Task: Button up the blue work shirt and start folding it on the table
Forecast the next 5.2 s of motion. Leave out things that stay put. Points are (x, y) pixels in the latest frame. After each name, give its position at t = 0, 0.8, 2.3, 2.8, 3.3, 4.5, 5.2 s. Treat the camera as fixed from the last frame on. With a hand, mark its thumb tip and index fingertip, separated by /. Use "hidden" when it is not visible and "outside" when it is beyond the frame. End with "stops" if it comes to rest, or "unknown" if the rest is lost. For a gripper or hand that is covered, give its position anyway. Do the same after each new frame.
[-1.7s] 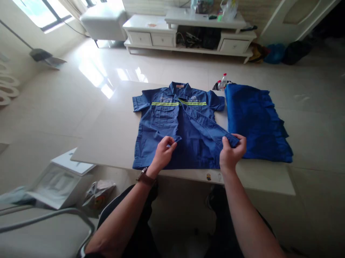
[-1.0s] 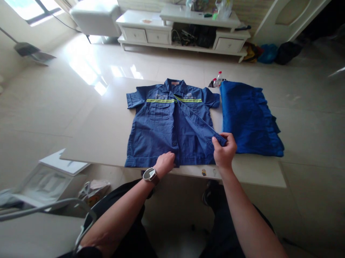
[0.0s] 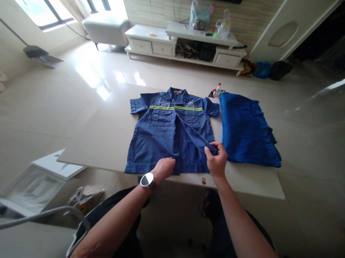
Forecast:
left hand: (172, 168)/(173, 168) (168, 166)/(170, 167) (181, 160)/(180, 153) (183, 158)/(183, 155) (182, 158)/(181, 154) (183, 156)/(176, 154) (182, 157)/(178, 154)
right hand: (207, 147)/(209, 146) (203, 147)/(203, 146) (185, 155)/(185, 156) (185, 157)/(185, 157) (184, 156)/(182, 159) (186, 154)/(187, 154) (184, 155)/(182, 155)

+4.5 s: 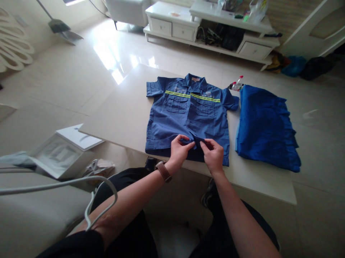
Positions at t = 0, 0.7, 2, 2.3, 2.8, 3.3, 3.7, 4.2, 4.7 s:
left hand: (196, 143)/(189, 140) (195, 143)/(192, 140) (198, 142)/(188, 140) (198, 141)/(188, 139) (196, 142)/(186, 139) (197, 141)/(186, 139) (196, 143)/(184, 140) (194, 144)/(184, 138) (194, 139)/(183, 137)
right hand: (200, 141)/(200, 142) (198, 142)/(195, 142) (201, 143)/(199, 147) (201, 144)/(198, 146) (200, 145)/(195, 147) (199, 146)/(195, 145) (201, 147)/(195, 147) (201, 151)/(191, 149) (195, 146)/(195, 149)

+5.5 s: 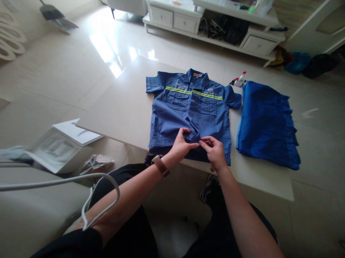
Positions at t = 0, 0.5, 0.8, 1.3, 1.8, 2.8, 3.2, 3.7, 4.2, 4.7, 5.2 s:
blue work shirt with yellow stripes: (191, 114) (191, 116) (189, 120) (190, 122) (191, 123) stops
left hand: (201, 144)/(190, 132) (201, 148)/(194, 136) (179, 139)/(175, 140) (178, 155)/(180, 156) (187, 149)/(190, 146) (193, 142)/(197, 141) (191, 145)/(193, 143) (195, 143)/(197, 143) (192, 144)/(193, 149) (202, 143)/(198, 147) (201, 140)/(198, 145)
right hand: (198, 141)/(200, 141) (201, 144)/(203, 145) (193, 157)/(194, 159) (187, 156)/(183, 149) (196, 150)/(194, 150) (202, 148)/(198, 144) (205, 146)/(202, 141) (202, 145)/(199, 141) (199, 144)/(196, 142) stops

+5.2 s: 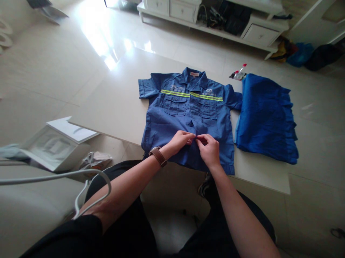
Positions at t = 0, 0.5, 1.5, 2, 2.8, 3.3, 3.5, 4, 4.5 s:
blue work shirt with yellow stripes: (190, 118) (190, 118) (190, 118) (189, 119) (189, 120) (188, 120) (187, 123) (188, 129) (189, 130)
left hand: (198, 136)/(195, 140) (197, 138)/(191, 141) (193, 139)/(191, 140) (195, 137)/(191, 141) (194, 139)/(188, 142) (190, 141)/(189, 142) (189, 141)/(187, 140) (186, 154)/(189, 153) (185, 147)/(187, 143)
right hand: (197, 139)/(195, 140) (197, 139)/(195, 139) (197, 139)/(196, 142) (196, 140)/(191, 142) (193, 142)/(192, 140) (191, 145)/(193, 147) (189, 151)/(191, 151) (195, 147)/(187, 144) (195, 146)/(191, 147)

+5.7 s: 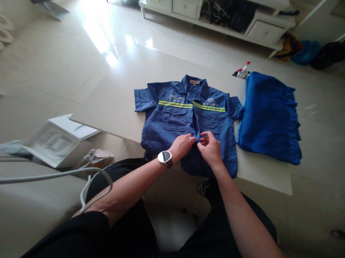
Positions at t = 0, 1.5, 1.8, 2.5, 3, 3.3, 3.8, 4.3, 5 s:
left hand: (190, 142)/(192, 144) (195, 139)/(195, 138) (194, 139)/(193, 135) (196, 138)/(193, 132) (194, 139)/(190, 133) (195, 137)/(191, 131) (196, 139)/(192, 132) (195, 138)/(189, 131) (198, 139)/(193, 131)
right hand: (199, 143)/(200, 136) (199, 139)/(197, 140) (199, 139)/(196, 140) (200, 141)/(194, 141) (197, 143)/(193, 145) (195, 140)/(196, 141) (195, 141)/(194, 141) (195, 143)/(191, 145) (195, 143)/(191, 145)

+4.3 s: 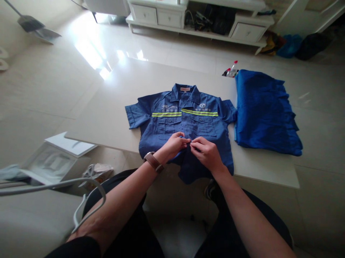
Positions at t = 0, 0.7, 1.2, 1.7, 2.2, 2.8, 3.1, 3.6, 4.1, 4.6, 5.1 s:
blue work shirt with yellow stripes: (184, 134) (183, 134) (184, 134) (184, 134) (184, 135) (185, 136) (185, 140) (186, 143) stops
left hand: (191, 141)/(185, 135) (195, 142)/(188, 134) (195, 139)/(185, 140) (194, 138)/(185, 139) (193, 147)/(190, 135) (193, 151)/(193, 138) (193, 160)/(195, 154) (188, 148)/(188, 147) (189, 142)/(189, 144) (190, 145)/(192, 141) (191, 143)/(193, 142)
right hand: (191, 146)/(188, 149) (192, 146)/(188, 149) (192, 145)/(193, 146) (192, 143)/(192, 145) (194, 142)/(194, 145) (194, 143)/(196, 146) (193, 141)/(196, 141) (197, 146)/(195, 144) (197, 147)/(195, 147) (197, 144)/(195, 145) (195, 144)/(193, 142)

